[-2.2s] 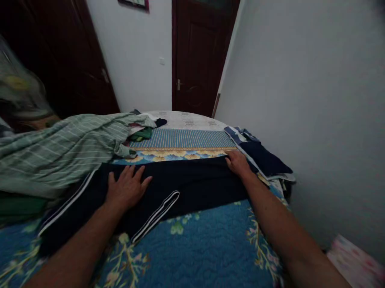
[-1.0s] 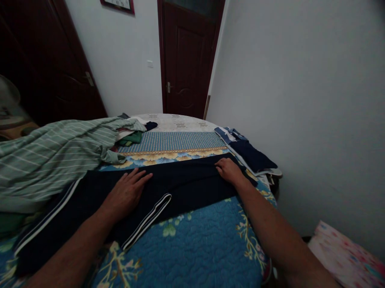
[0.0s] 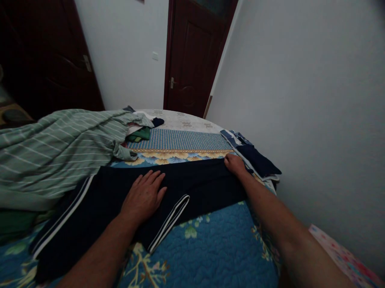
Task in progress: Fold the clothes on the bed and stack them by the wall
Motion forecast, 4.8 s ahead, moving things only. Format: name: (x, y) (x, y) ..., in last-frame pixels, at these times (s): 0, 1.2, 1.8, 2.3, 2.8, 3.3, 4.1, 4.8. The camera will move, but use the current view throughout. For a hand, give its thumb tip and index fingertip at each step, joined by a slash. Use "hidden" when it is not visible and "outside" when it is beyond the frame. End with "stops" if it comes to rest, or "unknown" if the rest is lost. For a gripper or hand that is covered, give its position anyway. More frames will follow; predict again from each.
navy shirt with white striped trim: (177, 184) (178, 187) (173, 184) (172, 184) (184, 185) (181, 182) (182, 187) (191, 191)
left hand: (164, 188)/(165, 175) (155, 181)/(146, 171) (139, 175)/(120, 168) (138, 175)/(120, 168) (178, 194)/(173, 177) (181, 197)/(173, 175) (161, 245)/(149, 210) (136, 201)/(140, 185)
right hand: (226, 159)/(225, 160) (201, 179)/(199, 169) (210, 170)/(213, 163) (229, 160)/(234, 157) (195, 175)/(197, 161) (188, 182)/(191, 168) (235, 170)/(242, 168) (174, 248)/(156, 228)

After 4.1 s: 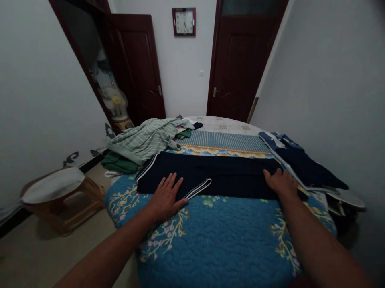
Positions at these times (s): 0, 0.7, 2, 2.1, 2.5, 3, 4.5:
navy shirt with white striped trim: (208, 173) (212, 173) (206, 173) (206, 173) (202, 176) (204, 179) (222, 174)
left hand: (187, 200)/(183, 179) (176, 170)/(179, 162) (168, 186)/(179, 181) (169, 187)/(179, 180) (171, 165)/(176, 158) (172, 166)/(176, 158) (195, 168)/(198, 161)
right hand: (266, 170)/(279, 171) (194, 204)/(185, 188) (192, 191)/(190, 190) (192, 186)/(192, 189) (197, 154)/(198, 158) (200, 164)/(199, 162) (199, 168)/(201, 166)

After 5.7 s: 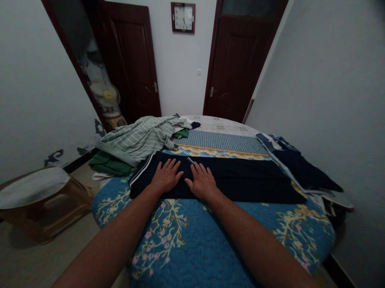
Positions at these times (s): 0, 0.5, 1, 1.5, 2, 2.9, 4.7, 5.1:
navy shirt with white striped trim: (217, 178) (200, 176) (202, 177) (200, 177) (203, 176) stops
left hand: (183, 173)/(181, 163) (179, 173)/(175, 162) (177, 172)/(169, 161) (176, 172)/(170, 161) (167, 176)/(179, 172) (159, 171)/(163, 168) (198, 174)/(192, 162) (199, 176)/(193, 163)
right hand: (185, 179)/(191, 166) (197, 179)/(204, 166) (209, 177)/(216, 166) (261, 171)/(269, 168) (269, 179)/(268, 170) (276, 177)/(273, 174) (282, 174)/(281, 176) (280, 176)/(278, 178)

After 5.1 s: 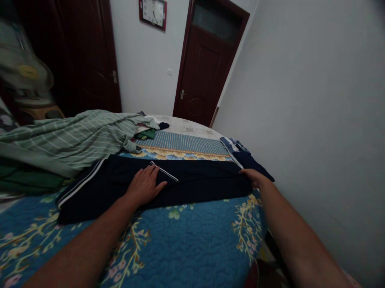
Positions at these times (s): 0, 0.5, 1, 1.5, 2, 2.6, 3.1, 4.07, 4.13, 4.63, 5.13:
navy shirt with white striped trim: (171, 182) (172, 183) (160, 182) (159, 183) (159, 182) (150, 183) (149, 184) (147, 182) (148, 183) (157, 185) (158, 184)
left hand: (165, 182)/(159, 168) (165, 182)/(160, 168) (165, 182)/(160, 169) (166, 182)/(160, 168) (165, 182)/(163, 167) (173, 186)/(182, 177) (201, 205)/(205, 192) (192, 207)/(195, 207) (189, 201)/(192, 201) (157, 173)/(160, 172) (156, 171)/(159, 171)
right hand: (238, 174)/(236, 177) (230, 168)/(228, 164) (200, 177)/(202, 167) (196, 175)/(198, 172) (199, 168)/(196, 165) (194, 171)/(192, 169) (201, 168)/(206, 162) (211, 181)/(217, 173) (212, 183)/(218, 175) (215, 175)/(217, 179) (210, 162)/(211, 165)

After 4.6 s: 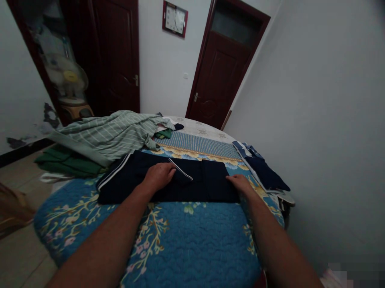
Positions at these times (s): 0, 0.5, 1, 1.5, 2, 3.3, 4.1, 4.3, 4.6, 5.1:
navy shirt with white striped trim: (173, 181) (174, 179) (155, 178) (152, 177) (152, 176) (152, 179) (153, 178) (155, 178) (156, 179) (200, 182)
left hand: (175, 170)/(176, 169) (174, 168)/(175, 168) (173, 167)/(177, 167) (178, 178)/(180, 179) (172, 183)/(172, 180) (178, 174)/(175, 163) (180, 179)/(171, 166) (171, 183)/(170, 168) (170, 183)/(170, 169) (169, 170)/(169, 162)
right hand: (227, 177)/(229, 182) (223, 164)/(225, 167) (185, 163)/(189, 163) (174, 170)/(180, 169) (172, 168)/(174, 173) (186, 160)/(188, 158) (194, 182)/(199, 171) (194, 171)/(194, 173) (191, 172)/(192, 173) unknown

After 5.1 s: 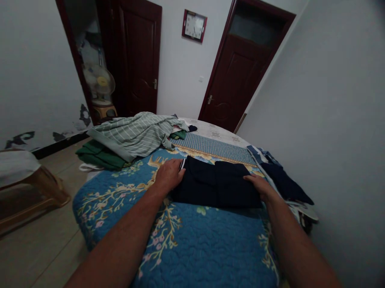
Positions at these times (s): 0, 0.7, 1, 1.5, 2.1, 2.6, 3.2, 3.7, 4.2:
navy shirt with white striped trim: (214, 184) (206, 182) (203, 181) (201, 181) (199, 179) (204, 181) (200, 181) stops
left hand: (184, 169)/(183, 161) (187, 173)/(188, 166) (192, 173)/(189, 179) (193, 170)/(192, 178) (192, 168)/(195, 163) (205, 180)/(201, 167) (201, 184)/(196, 168) (199, 189)/(192, 172) (196, 187)/(192, 172)

